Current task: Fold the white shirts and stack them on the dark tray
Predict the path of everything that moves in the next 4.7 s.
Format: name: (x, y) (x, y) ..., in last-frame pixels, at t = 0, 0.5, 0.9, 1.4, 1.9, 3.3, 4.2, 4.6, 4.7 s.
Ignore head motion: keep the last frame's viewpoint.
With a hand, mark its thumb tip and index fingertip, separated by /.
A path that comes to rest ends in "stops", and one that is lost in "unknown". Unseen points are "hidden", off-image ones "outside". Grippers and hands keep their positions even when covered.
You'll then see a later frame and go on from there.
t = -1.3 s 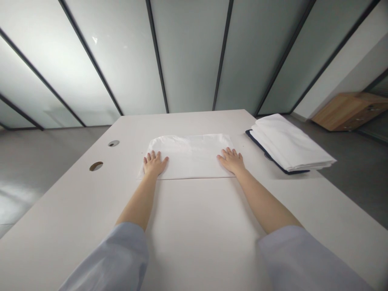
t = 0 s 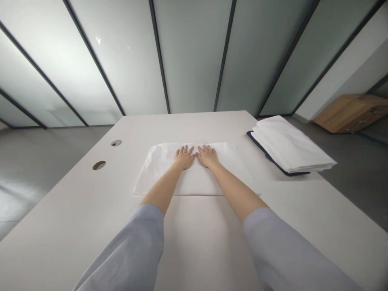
white shirt: (195, 168) (194, 169) (193, 172) (186, 160) (198, 166) stops
left hand: (195, 155)/(193, 147) (167, 153)/(161, 147) (181, 171)/(179, 158) (185, 159)/(172, 154) (187, 162)/(178, 158) (172, 151)/(170, 143) (176, 159)/(177, 149) (176, 161)/(178, 152) (176, 162)/(178, 153)
right hand: (197, 152)/(198, 147) (218, 150)/(222, 145) (217, 151)/(221, 145) (206, 160)/(206, 154) (217, 156)/(215, 152) (220, 156)/(218, 149) (220, 161)/(215, 151) stops

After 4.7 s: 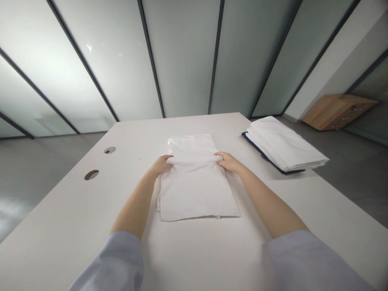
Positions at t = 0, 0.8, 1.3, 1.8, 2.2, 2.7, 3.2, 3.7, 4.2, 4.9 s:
white shirt: (195, 171) (192, 137) (191, 154) (192, 154) (191, 153) (191, 154) (191, 155) (193, 155) (193, 155) (194, 161)
left hand: (173, 167)/(174, 158) (162, 126)/(161, 122) (165, 170)/(167, 164) (165, 170)/(168, 162) (164, 167)/(161, 163) (163, 165)/(164, 160) (162, 165)/(164, 166) (159, 170)/(165, 158) (169, 170)/(173, 163) (173, 173)/(175, 165)
right hand: (218, 164)/(212, 156) (222, 121)/(221, 119) (219, 168)/(212, 162) (219, 168)/(211, 161) (218, 167)/(211, 161) (218, 168)/(211, 161) (218, 168)/(211, 161) (220, 164)/(215, 160) (221, 164)/(217, 162) (217, 172)/(215, 165)

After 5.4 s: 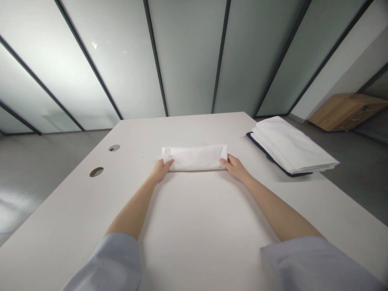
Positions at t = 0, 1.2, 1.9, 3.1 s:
left hand: (172, 160)/(172, 163) (167, 163)/(166, 153) (186, 174)/(181, 157) (166, 164)/(162, 153)
right hand: (220, 160)/(220, 162) (220, 160)/(222, 151) (211, 170)/(209, 159) (212, 162)/(214, 158)

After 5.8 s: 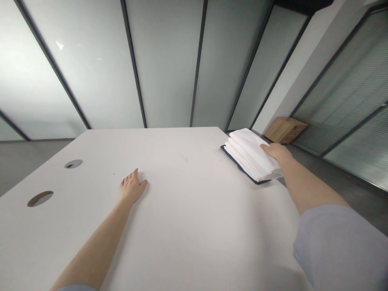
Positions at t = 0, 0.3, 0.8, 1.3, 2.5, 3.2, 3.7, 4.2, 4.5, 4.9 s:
left hand: (144, 180)/(136, 170) (143, 181)/(137, 170) (146, 181)/(145, 170) (157, 184)/(149, 172) unknown
right hand: (261, 145)/(268, 147) (267, 132)/(270, 130) (197, 167)/(197, 161) (188, 179)/(191, 168) (186, 183)/(192, 169) unknown

